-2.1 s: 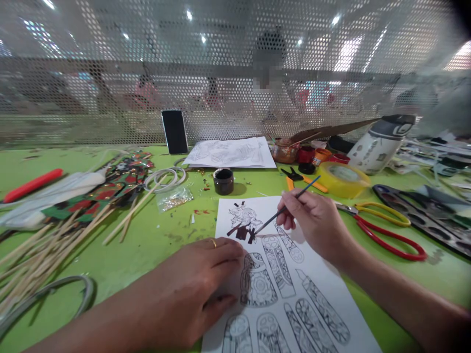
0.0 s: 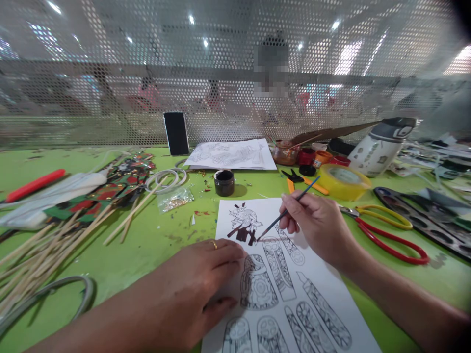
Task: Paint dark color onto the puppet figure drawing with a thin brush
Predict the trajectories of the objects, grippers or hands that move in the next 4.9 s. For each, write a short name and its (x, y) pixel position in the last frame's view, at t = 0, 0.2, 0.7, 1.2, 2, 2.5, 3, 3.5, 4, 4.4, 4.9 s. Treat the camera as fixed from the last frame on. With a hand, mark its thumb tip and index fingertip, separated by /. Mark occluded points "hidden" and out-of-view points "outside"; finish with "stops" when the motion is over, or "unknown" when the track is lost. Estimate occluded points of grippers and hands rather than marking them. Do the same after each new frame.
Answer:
left hand: (233, 302)/(250, 282) (233, 302)/(249, 287) (232, 303)/(245, 294) (233, 303)/(245, 292) (235, 303)/(247, 288) (236, 304)/(246, 290) (234, 302)/(247, 285) (234, 301)/(250, 282) (232, 300)/(250, 279) stops

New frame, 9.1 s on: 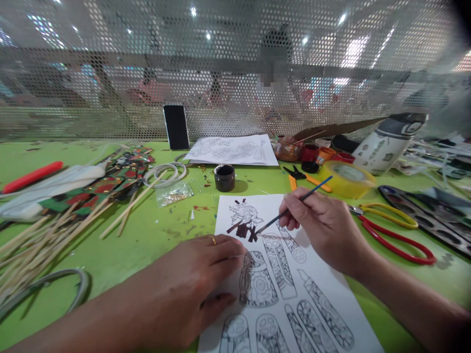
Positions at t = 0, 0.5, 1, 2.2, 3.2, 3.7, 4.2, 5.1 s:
thin blue-handled paintbrush: (292, 206) (293, 207) (292, 208) (294, 196) (285, 203) stops
left hand: (236, 298)/(252, 273) (236, 297)/(253, 272) (235, 300)/(251, 271) (231, 289)/(234, 287) (232, 294)/(230, 290) stops
right hand: (284, 197)/(282, 219) (287, 198)/(282, 219) (284, 199)/(282, 221) (298, 174)/(301, 193) (283, 188)/(283, 204) (282, 191)/(281, 207) (281, 192)/(280, 209) (284, 190)/(282, 207)

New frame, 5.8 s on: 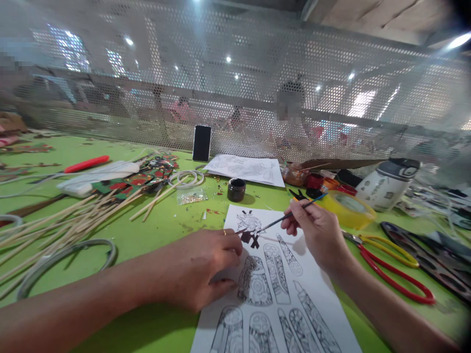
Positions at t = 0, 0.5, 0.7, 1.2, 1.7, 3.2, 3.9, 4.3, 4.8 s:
thin blue-handled paintbrush: (291, 214) (297, 212) (297, 211) (292, 211) (298, 207) (299, 206) (302, 206) (296, 212) (293, 214)
left hand: (231, 286)/(231, 284) (233, 288)/(236, 283) (237, 290)/(244, 284) (233, 294)/(240, 284) (236, 296)/(244, 283) (233, 272)/(234, 274) (232, 271)/(229, 272) (234, 270)/(238, 269) (235, 272)/(243, 266)
right hand: (289, 201)/(286, 217) (295, 195)/(295, 215) (295, 193)/(297, 213) (291, 197)/(289, 214) (293, 201)/(287, 214) (298, 193)/(295, 206) (300, 192)/(296, 207) (292, 199)/(290, 218) (286, 204)/(285, 221)

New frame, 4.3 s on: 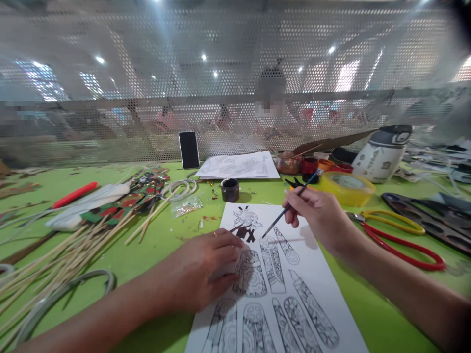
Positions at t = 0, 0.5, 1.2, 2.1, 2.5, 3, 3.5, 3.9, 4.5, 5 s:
left hand: (237, 276)/(241, 274) (239, 277)/(247, 269) (239, 280)/(249, 267) (236, 282)/(249, 267) (238, 281)/(252, 262) (237, 283)/(251, 267) (237, 282)/(253, 264) (238, 282)/(251, 267) stops
right hand: (284, 192)/(286, 211) (279, 198)/(281, 215) stops

